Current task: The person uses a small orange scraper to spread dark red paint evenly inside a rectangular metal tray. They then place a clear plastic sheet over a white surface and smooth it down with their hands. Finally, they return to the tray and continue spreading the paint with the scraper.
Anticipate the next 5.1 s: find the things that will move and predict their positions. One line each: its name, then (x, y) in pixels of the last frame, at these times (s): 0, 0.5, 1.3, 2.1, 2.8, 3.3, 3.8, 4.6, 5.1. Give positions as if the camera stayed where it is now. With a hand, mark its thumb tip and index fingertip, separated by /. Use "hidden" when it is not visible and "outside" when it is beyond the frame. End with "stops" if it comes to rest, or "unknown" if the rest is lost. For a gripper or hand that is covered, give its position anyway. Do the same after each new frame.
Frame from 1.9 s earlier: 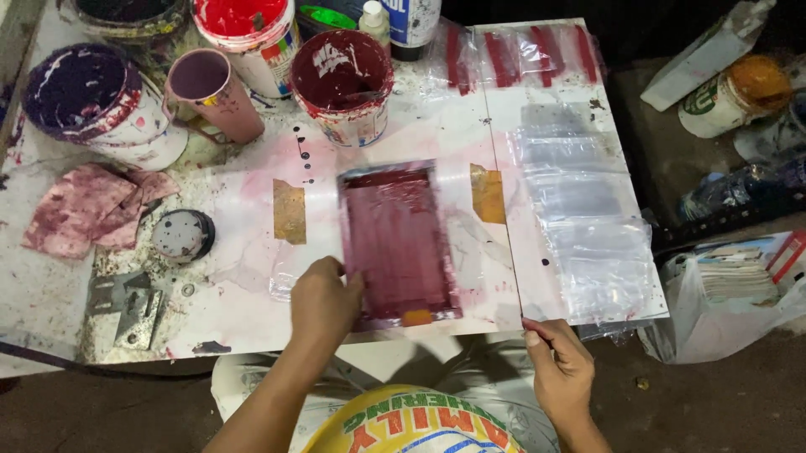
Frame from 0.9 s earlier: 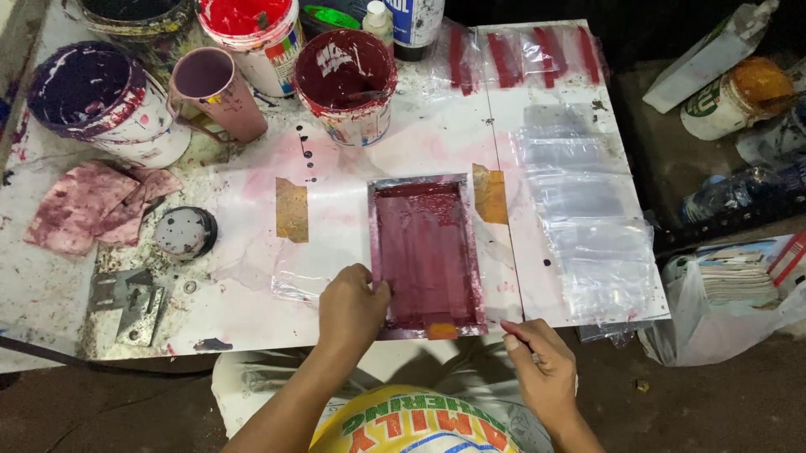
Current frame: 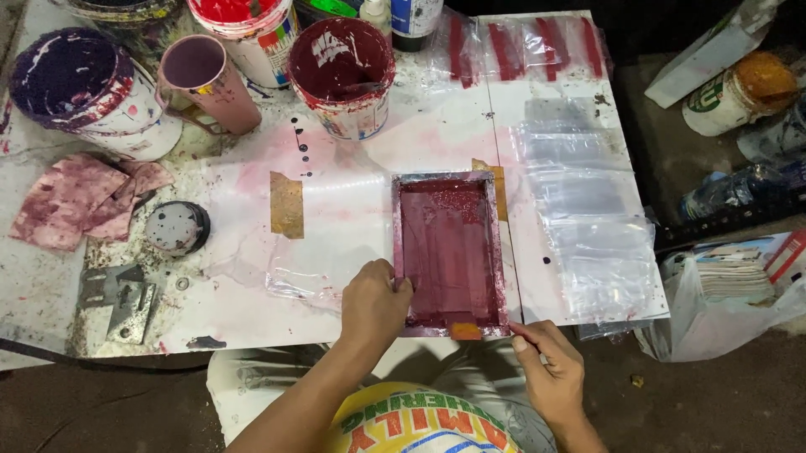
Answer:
rectangular metal frame tray with dark red paint: (448, 255) (433, 258) (444, 258) (433, 258) (434, 256) (433, 255) (439, 254) (462, 246) (395, 254)
small orange scraper: (465, 330) (465, 330) (465, 330) (465, 330) (465, 330) (465, 330) (465, 330) (465, 330) (412, 325)
left hand: (402, 283)/(392, 284) (387, 288)/(377, 292) (397, 287)/(387, 288) (389, 287)/(378, 292) (390, 285)/(380, 290) (390, 283)/(380, 287) (395, 283)/(384, 291) (415, 277)/(405, 277) (352, 285)/(341, 291)
right hand: (518, 339)/(511, 323) (506, 344)/(500, 325) (508, 335)/(506, 321) (495, 333)/(490, 322) (495, 333)/(493, 320) (493, 336)/(492, 315) (501, 332)/(499, 319) (527, 321)/(526, 308) (515, 319)/(512, 312)

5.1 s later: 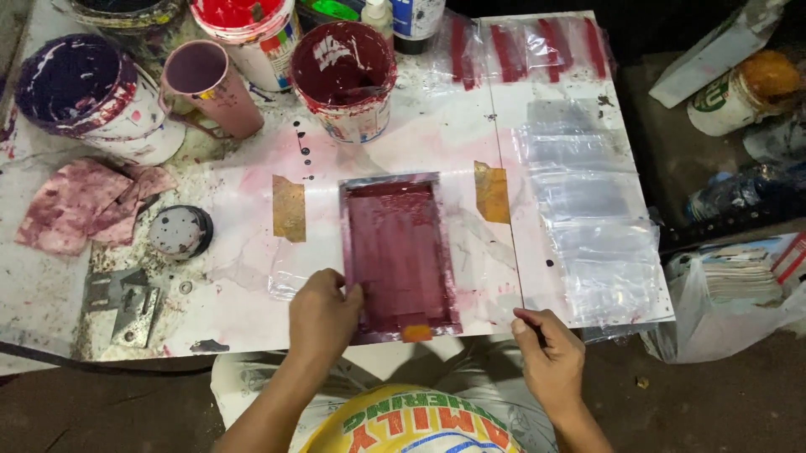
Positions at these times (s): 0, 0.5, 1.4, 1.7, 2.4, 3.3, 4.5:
rectangular metal frame tray with dark red paint: (398, 257) (430, 257) (463, 257) (462, 257) (456, 254) (449, 254) (454, 259)
small orange scraper: (416, 331) (459, 338) stops
left hand: (355, 288)/(344, 294) (384, 288)/(375, 294) (417, 285)/(407, 290) (416, 285)/(407, 292) (409, 283)/(400, 289) (401, 283)/(393, 287) (408, 287)/(399, 295)
right hand: (519, 323)/(516, 315) (502, 332)/(499, 321) (512, 314)/(526, 314) (512, 313)/(525, 318) (515, 323)/(516, 313) (544, 318)/(544, 298) (511, 309)/(517, 314)

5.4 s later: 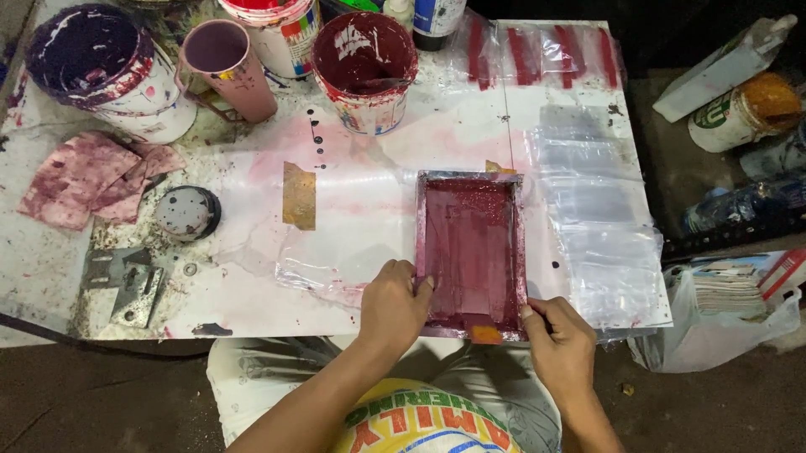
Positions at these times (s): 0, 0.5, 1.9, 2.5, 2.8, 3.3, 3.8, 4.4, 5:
left hand: (427, 281)/(414, 287) (407, 284)/(419, 277) (393, 298)/(414, 271) (395, 301)/(412, 272) stops

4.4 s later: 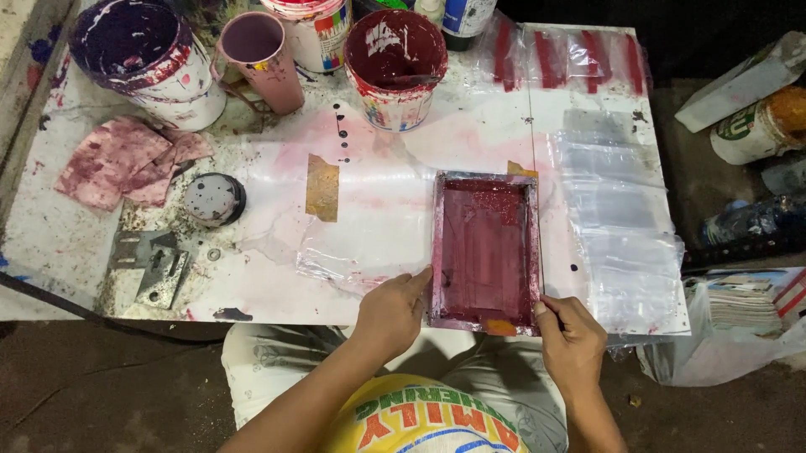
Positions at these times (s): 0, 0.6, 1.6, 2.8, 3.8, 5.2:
left hand: (417, 298)/(430, 268) (418, 297)/(433, 268) (417, 298)/(431, 268) (418, 297)/(431, 267) (420, 297)/(432, 268) (440, 296)/(421, 270)

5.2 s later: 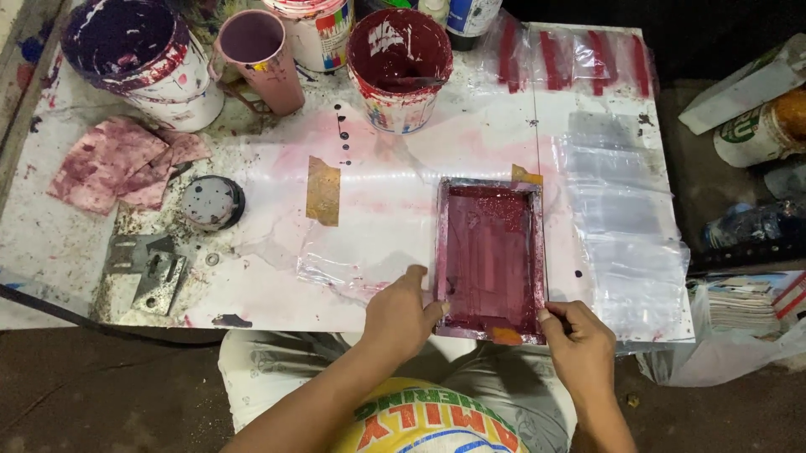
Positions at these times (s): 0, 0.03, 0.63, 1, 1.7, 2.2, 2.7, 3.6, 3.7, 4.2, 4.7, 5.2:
small orange scraper: (505, 335) (505, 335) (505, 335) (505, 335) (505, 335) (499, 333) (494, 289) (485, 219) (482, 228) (507, 298) (502, 209) hidden
left hand: (443, 303)/(423, 275) (443, 304)/(427, 267) (400, 267)/(438, 261) (420, 276)/(429, 277) (463, 338)/(445, 264) (462, 338)/(449, 262) (462, 334)/(450, 265) (459, 335)/(448, 266) (457, 334)/(447, 265) (453, 333)/(448, 266) (456, 333)/(448, 266) (462, 336)/(450, 263)
right hand: (546, 316)/(540, 310) (546, 315)/(542, 308) (544, 312)/(541, 294) (542, 311)/(540, 295) (541, 307)/(540, 294) (500, 339)/(497, 329) (504, 316)/(510, 327) (478, 210)/(491, 221) (479, 227)/(489, 234) (510, 293)/(509, 289) (503, 207)/(506, 209) (500, 328)/(494, 319)

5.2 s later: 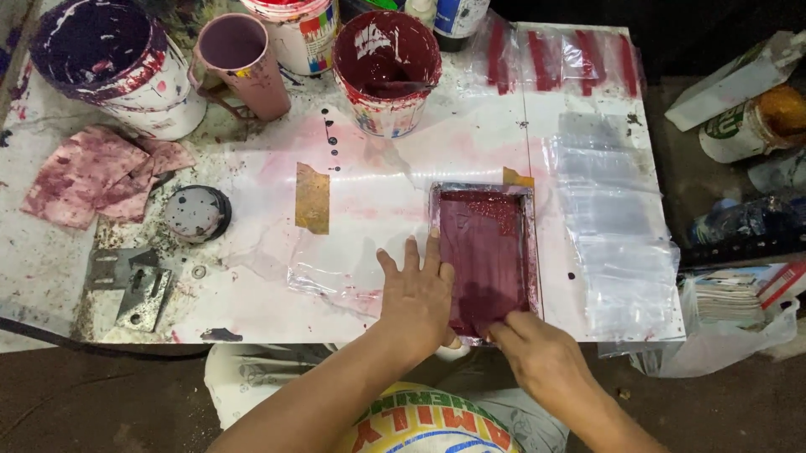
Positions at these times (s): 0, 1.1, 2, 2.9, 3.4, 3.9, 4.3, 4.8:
small orange scraper: hidden (496, 221) (507, 220) (507, 211) (495, 264) (502, 319) (490, 213) (497, 309)
right hand: (496, 336)/(489, 327) (498, 222)/(496, 217) (508, 224)/(510, 218) (505, 213)/(507, 209) (499, 266)/(500, 266) (504, 319)/(491, 315) (488, 214)/(486, 206) (502, 308)/(498, 309)

